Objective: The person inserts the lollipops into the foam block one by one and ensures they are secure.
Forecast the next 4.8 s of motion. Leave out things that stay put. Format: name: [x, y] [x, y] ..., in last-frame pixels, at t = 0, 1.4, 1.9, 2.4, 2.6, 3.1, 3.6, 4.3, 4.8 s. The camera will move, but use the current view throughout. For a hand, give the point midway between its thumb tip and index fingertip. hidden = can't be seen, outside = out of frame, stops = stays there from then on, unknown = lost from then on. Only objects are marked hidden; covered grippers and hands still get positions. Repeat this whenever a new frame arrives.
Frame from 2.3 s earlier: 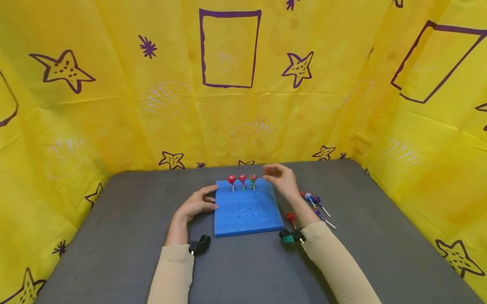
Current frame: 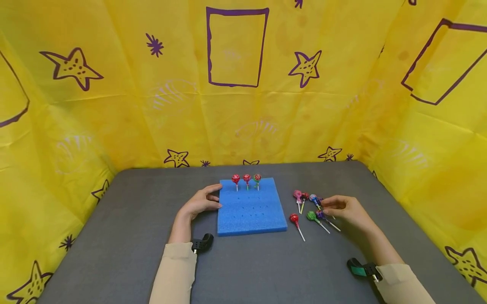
purple and pink lollipop: [323, 216] [323, 216] [323, 215] [323, 214] [322, 213] [321, 206] [316, 197] [301, 192] [292, 191]
right hand: [322, 208] [318, 217] [317, 217] [317, 216] [317, 214] [316, 207] [313, 196] [298, 192] [289, 190]

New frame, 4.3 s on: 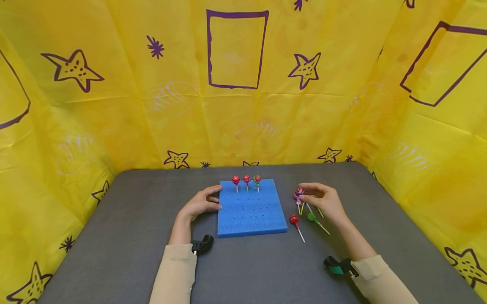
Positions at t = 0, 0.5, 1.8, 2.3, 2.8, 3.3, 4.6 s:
purple and pink lollipop: [301, 193] [292, 192] [259, 186] [249, 183] [244, 184] [241, 186] [239, 188]
right hand: [298, 193] [289, 191] [254, 184] [245, 181] [240, 182] [237, 184] [235, 188]

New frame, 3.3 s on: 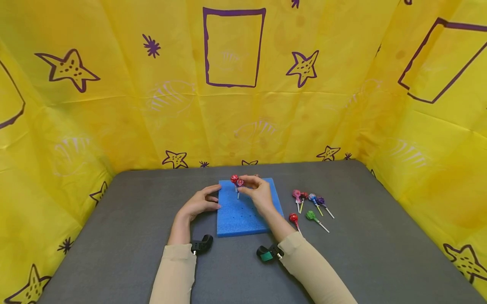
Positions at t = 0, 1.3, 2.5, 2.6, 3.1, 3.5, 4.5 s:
right hand: [235, 183] [234, 187] [238, 184] [240, 184] [252, 180] [268, 178] [301, 193]

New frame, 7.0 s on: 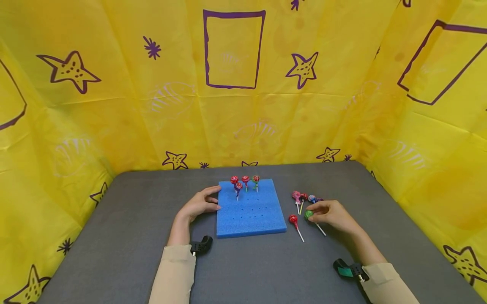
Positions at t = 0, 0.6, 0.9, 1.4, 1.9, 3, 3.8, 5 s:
green lollipop: [310, 216] [307, 209] [304, 206] [295, 200] [287, 192] [267, 186] [256, 184] [249, 189]
right hand: [307, 217] [303, 208] [300, 205] [291, 200] [283, 190] [263, 184] [253, 181] [244, 187]

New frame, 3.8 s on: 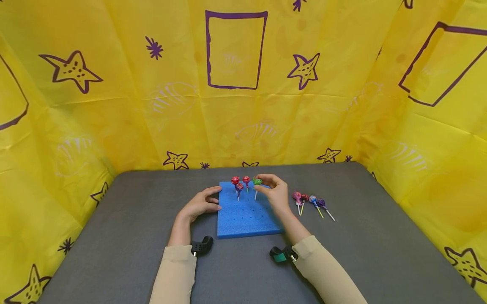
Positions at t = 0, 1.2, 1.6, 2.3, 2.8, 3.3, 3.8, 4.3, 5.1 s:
green lollipop: [257, 185] [250, 189] stops
right hand: [254, 182] [245, 187] [245, 188] [245, 189] [246, 187] [251, 183] [268, 180] [282, 193] [291, 210]

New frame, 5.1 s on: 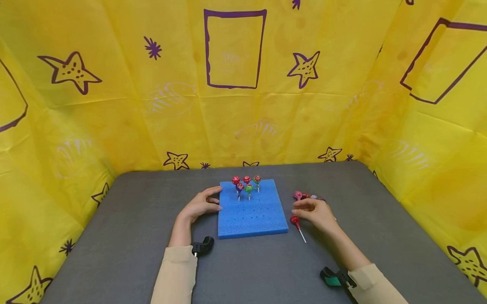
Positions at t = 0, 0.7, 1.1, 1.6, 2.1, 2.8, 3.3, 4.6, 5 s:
red lollipop: [296, 222] [296, 223] [296, 222] [296, 222] [296, 219] [292, 205] [285, 194] [262, 185] [260, 186]
right hand: [292, 210] [292, 217] [291, 218] [290, 220] [290, 218] [288, 203] [282, 192] [260, 183] [257, 184]

